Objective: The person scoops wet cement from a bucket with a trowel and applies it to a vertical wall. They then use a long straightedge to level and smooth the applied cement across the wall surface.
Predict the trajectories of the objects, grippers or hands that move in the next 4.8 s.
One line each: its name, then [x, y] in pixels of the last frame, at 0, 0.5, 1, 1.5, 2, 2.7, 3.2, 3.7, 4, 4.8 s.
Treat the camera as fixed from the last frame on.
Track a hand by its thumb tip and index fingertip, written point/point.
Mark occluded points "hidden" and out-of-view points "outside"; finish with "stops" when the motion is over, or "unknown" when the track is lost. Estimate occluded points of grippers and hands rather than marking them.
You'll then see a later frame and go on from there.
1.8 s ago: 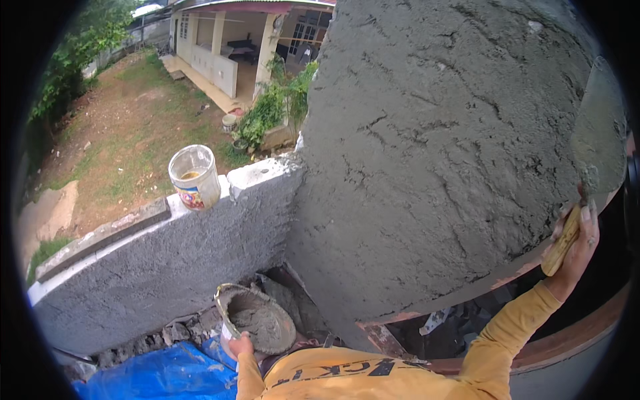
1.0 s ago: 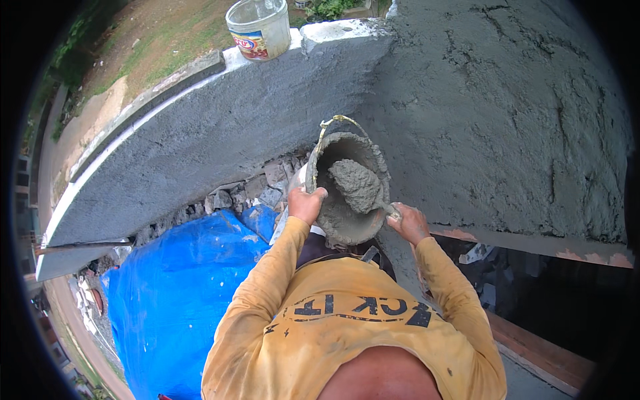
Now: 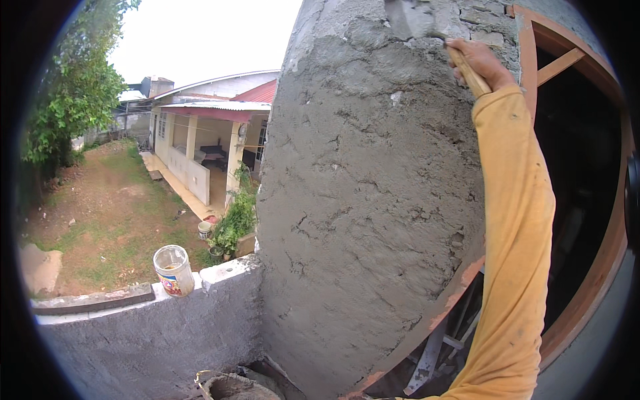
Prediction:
white cement-coated bucket: [236, 389] [259, 388] [270, 382] [260, 381] [243, 384] [217, 358] [224, 358] [232, 349] [230, 367] [206, 365]
wooden-handled trowel: [435, 35] [455, 328] [296, 395] [284, 356] [271, 265] [432, 60] [261, 367] [254, 337] [246, 283] [343, 89]
left hand: outside [244, 392]/[239, 394] [269, 388]/[263, 390] [244, 385]/[240, 390] [230, 394]/[224, 397] [208, 370]/[203, 375] [217, 361]/[211, 366] [218, 353]/[215, 357] [218, 371]/[216, 377] [194, 374]/[191, 380]
right hand: [447, 40]/[449, 52] [455, 353]/[451, 345] [306, 399]/[308, 391] [307, 368]/[308, 357] [304, 272]/[304, 256] [436, 71]/[429, 66] [280, 366]/[280, 361] [274, 348]/[273, 337] [272, 286]/[270, 272] [344, 111]/[347, 108]

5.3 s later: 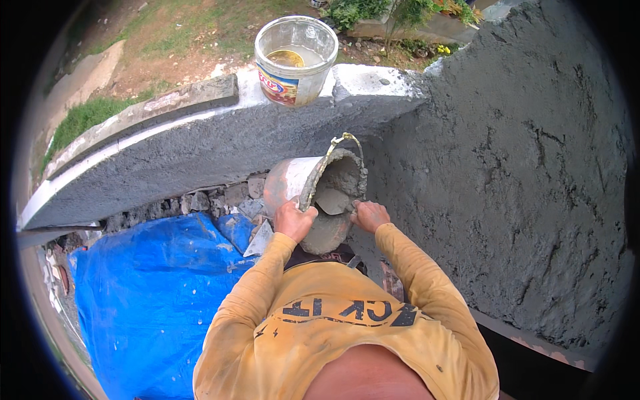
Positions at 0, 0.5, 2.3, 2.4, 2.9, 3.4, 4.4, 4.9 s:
white cement-coated bucket: [318, 196] [318, 196] [331, 209] [331, 208] [296, 202] [319, 208] [367, 290] [319, 277]
wooden-handled trowel: [342, 204] [388, 177] [382, 190] [392, 186] hidden [438, 230] [465, 318] hidden
left hand: [316, 209]/[301, 207] [299, 202]/[291, 204] [312, 213]/[304, 213] [310, 214]/[302, 212] [278, 210]/[269, 209] [301, 217]/[287, 210] [353, 287]/[343, 281] [302, 283]/[292, 280]
right hand: [357, 220]/[359, 208] [410, 209]/[416, 192] [399, 222]/[406, 207] [409, 219]/[416, 203] unknown

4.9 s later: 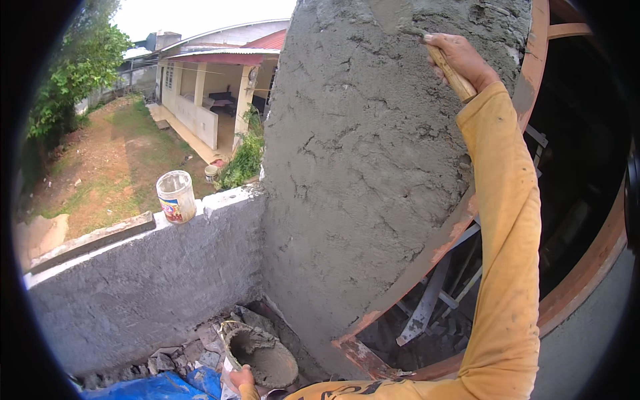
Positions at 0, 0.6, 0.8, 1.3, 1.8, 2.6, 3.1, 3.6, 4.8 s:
white cement-coated bucket: [259, 360] [246, 369] [253, 365] [279, 351] [300, 354] [265, 348] [247, 341] [274, 337] [259, 348]
wooden-handled trowel: [412, 30] [346, 99] [294, 305] [295, 363] [313, 376] [309, 153] [513, 15] [333, 329] [252, 49]
left hand: [245, 368]/[238, 371] [233, 377]/[228, 381] [240, 372]/[235, 377] [264, 347]/[254, 349] [288, 348]/[278, 348] [254, 354]/[244, 353] [241, 348]/[233, 349] [258, 340]/[248, 338] [250, 358]/[241, 360]
right hand: [437, 39]/[432, 46] [380, 129]/[391, 125] [323, 309]/[325, 297] [323, 363]/[324, 357] [330, 381]/[332, 373] [361, 171]/[362, 148] [514, 26]/[506, 30] [348, 336]/[348, 328] [287, 62]/[287, 59]

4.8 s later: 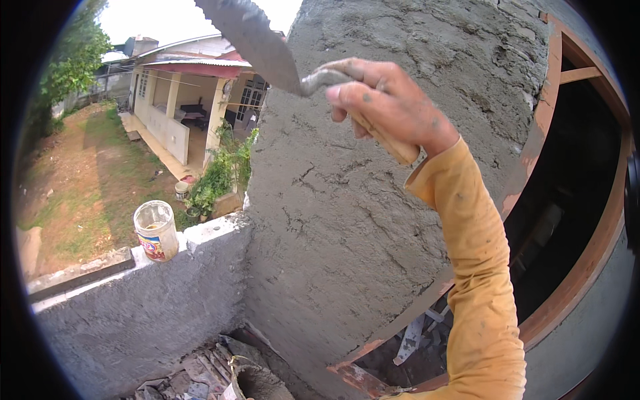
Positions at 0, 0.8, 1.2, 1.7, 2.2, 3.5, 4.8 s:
white cement-coated bucket: [260, 385] [282, 384] [335, 383] [327, 399] outside outside [219, 368]
wooden-handled trowel: [290, 72] [362, 354] outside [406, 361] [551, 116] outside [254, 382]
left hand: [253, 397]/[243, 399] [267, 387]/[256, 388] [325, 384]/[311, 384] outside outside outside [228, 387]/[234, 395]
right hand: [341, 100]/[330, 92] [382, 366]/[383, 358] outside [423, 364]/[421, 353] [545, 116]/[531, 117] outside [269, 392]/[270, 389]

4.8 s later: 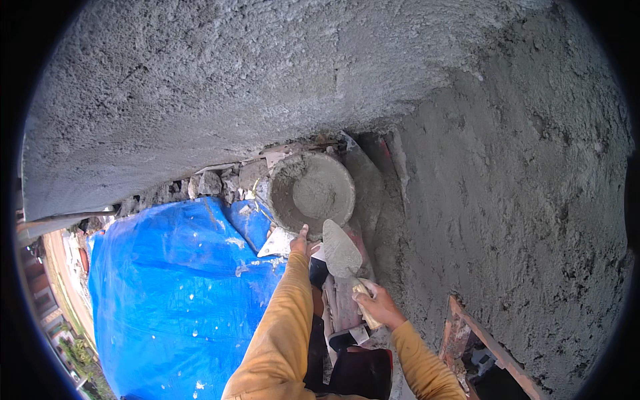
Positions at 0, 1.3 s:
white cement-coated bucket: [311, 194] [130, 269]
wooden-handled trowel: [347, 265] [151, 323]

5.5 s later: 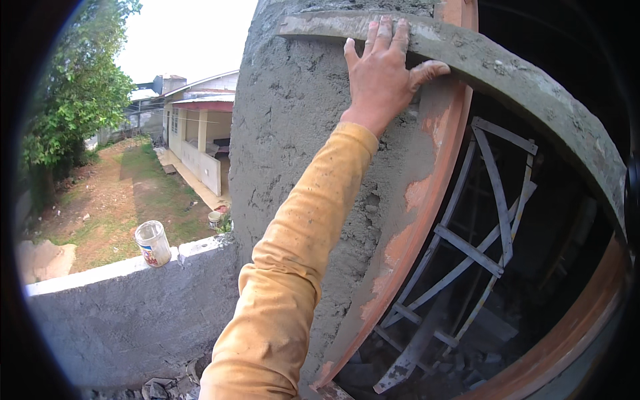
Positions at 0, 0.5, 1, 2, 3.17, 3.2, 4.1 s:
long cement-stained straightedge: [505, 75] [510, 81] [502, 120] outside [469, 155] [476, 137] [415, 192]
left hand: [448, 75]/[401, 23] [444, 72]/[402, 19] [444, 117]/[404, 59] [297, 385]/[291, 389] [440, 177]/[378, 112] [442, 153]/[379, 91] [393, 215]/[332, 161]

